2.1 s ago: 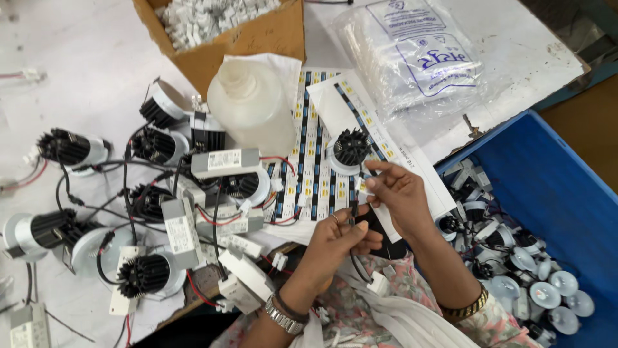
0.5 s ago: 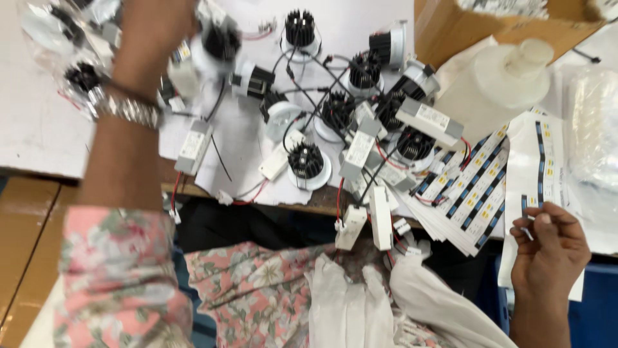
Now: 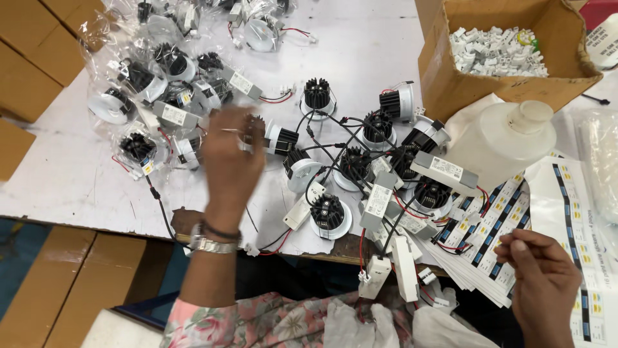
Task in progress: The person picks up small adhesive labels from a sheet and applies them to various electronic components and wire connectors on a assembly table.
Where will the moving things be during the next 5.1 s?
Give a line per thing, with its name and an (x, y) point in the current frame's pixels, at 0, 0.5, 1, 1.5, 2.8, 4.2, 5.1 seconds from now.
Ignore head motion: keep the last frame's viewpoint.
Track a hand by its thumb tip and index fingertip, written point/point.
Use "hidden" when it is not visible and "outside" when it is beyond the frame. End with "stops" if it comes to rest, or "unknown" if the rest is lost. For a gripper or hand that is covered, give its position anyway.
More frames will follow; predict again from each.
downlight with black heat sink: (318, 98) (322, 94) (389, 12) hidden (511, 210) (554, 185) (554, 185)
partly used label sheet: (572, 232) (572, 232) (572, 232) (572, 232) (572, 232) (572, 232) (564, 245)
left hand: (253, 128)/(247, 109) (330, 87)/(319, 63) (401, 36)/(369, 5) (546, 206)/(532, 180) (365, 186)/(368, 179) (474, 228)/(487, 220) (553, 300)/(538, 246)
right hand: (520, 243)/(517, 236) (517, 248)/(513, 239) (530, 259)/(527, 249) (550, 264)/(545, 255) (486, 220)/(519, 191) (564, 213)/(593, 175) (610, 331)/outside

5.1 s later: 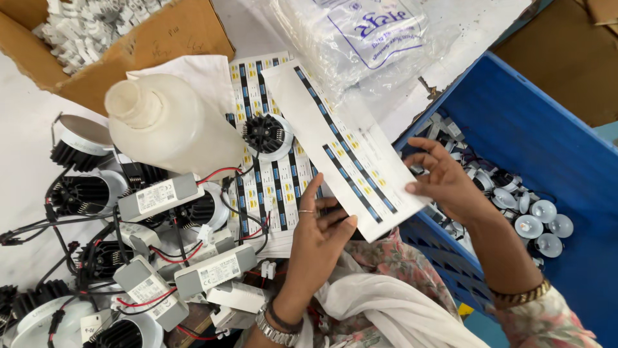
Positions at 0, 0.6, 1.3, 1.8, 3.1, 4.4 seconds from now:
downlight with black heat sink: (267, 135) (267, 135) (267, 135) (267, 135) (267, 135) (260, 150)
partly used label sheet: (340, 150) (340, 166) (346, 176) (338, 173) (342, 166) (342, 166)
small adhesive label: (335, 158) (335, 158) (335, 185) (321, 187) (323, 146) (268, 195)
left hand: (352, 218)/(321, 175) (337, 193)/(326, 153) (336, 177)/(314, 140) (323, 176)/(320, 148) (270, 188)/(267, 179) (298, 192)/(291, 171)
right hand: (406, 187)/(409, 142) (358, 176)/(352, 160) (336, 174)/(336, 159) (331, 177)/(329, 162) (357, 167)/(361, 131) (322, 166)/(327, 163)

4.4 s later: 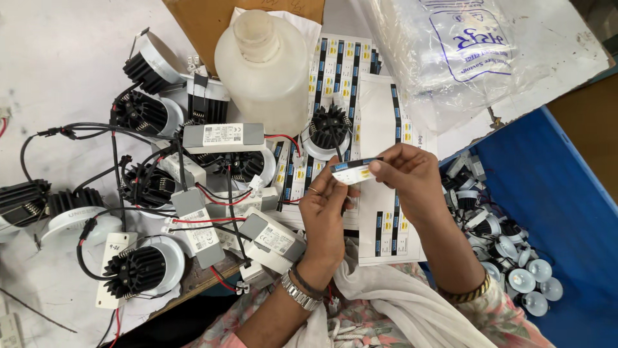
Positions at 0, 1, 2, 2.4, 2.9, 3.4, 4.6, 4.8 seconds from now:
downlight with black heat sink: (327, 130) (331, 130) (332, 130) (335, 132) (343, 133) (346, 131) (352, 133) (352, 134)
small adhesive label: (356, 170) (341, 163) (343, 162) (355, 162) (374, 161) (378, 158) (384, 168) (377, 168)
left hand: (345, 182)/(343, 161) (337, 167)/(342, 181) (340, 164)/(344, 176) (349, 166)/(334, 164) (357, 168)/(367, 165) (366, 170)/(371, 160) (379, 173)/(376, 169) (371, 176)/(369, 174)
right hand: (374, 166)/(379, 164) (360, 157)/(368, 157) (359, 155)/(366, 155) (365, 155)/(372, 155) (379, 154)/(385, 155) (383, 154)/(387, 152) (379, 147)/(380, 147) (370, 155)/(371, 155)

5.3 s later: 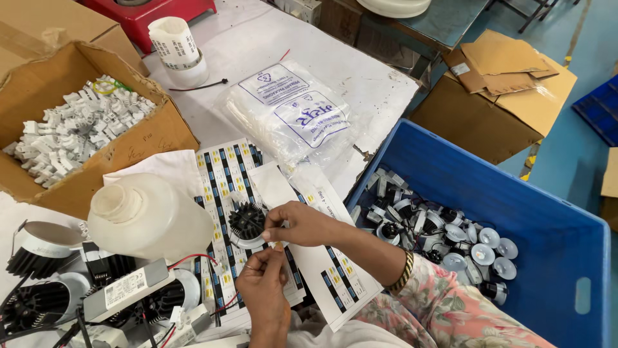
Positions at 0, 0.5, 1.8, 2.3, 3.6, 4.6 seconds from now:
small adhesive label: (278, 244) (282, 238) (290, 237) (289, 238) (284, 237) (284, 231)
left hand: (279, 249)/(280, 253) (282, 249)/(283, 247) (285, 231)/(285, 227) (286, 231)/(284, 228) (278, 245)/(276, 238) (273, 234)/(270, 228)
right hand: (267, 239)/(273, 237) (282, 216)/(277, 234) (297, 220)/(298, 228) (293, 219)/(296, 229) (282, 220)/(283, 230) (290, 212)/(282, 213)

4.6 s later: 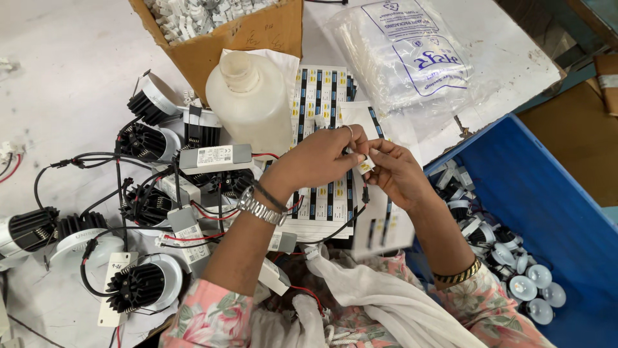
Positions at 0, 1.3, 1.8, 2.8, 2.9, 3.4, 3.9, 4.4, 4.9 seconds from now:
small adhesive label: (365, 164) (369, 162) (374, 164) (375, 163) (373, 164) (378, 163) stops
left hand: (361, 160)/(359, 153) (362, 158)/(360, 149) (374, 151)/(375, 142) (370, 158)/(370, 147) (368, 158)/(369, 147) (372, 159)/(374, 144) (371, 154)/(372, 148) (374, 161)/(369, 150) (372, 155)/(372, 150)
right hand: (374, 150)/(364, 148) (376, 155)/(372, 147) (390, 141)/(372, 148) (382, 152)/(376, 151) (379, 153)/(374, 151) (388, 142)/(383, 153) (385, 151)/(387, 135) (386, 148)/(387, 132) (390, 147)/(389, 133)

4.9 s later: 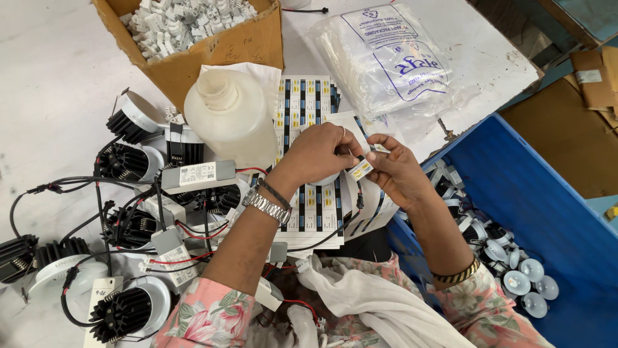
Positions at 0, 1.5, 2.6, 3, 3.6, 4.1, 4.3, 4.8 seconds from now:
downlight with black heat sink: (324, 177) (322, 177) (320, 159) (319, 153) stops
left hand: (353, 164)/(353, 158) (355, 165)/(348, 155) (350, 151)/(350, 146) (344, 174)/(339, 169) (347, 165)/(351, 174) (340, 163)/(349, 175) (340, 162)/(349, 175) (341, 165)/(348, 169)
right hand: (371, 154)/(370, 140) (368, 158)/(365, 135) (366, 166)/(369, 143) (368, 165)/(370, 142) (357, 162)/(359, 137) (351, 162)/(355, 135) (353, 167)/(358, 134) (353, 171)/(358, 137)

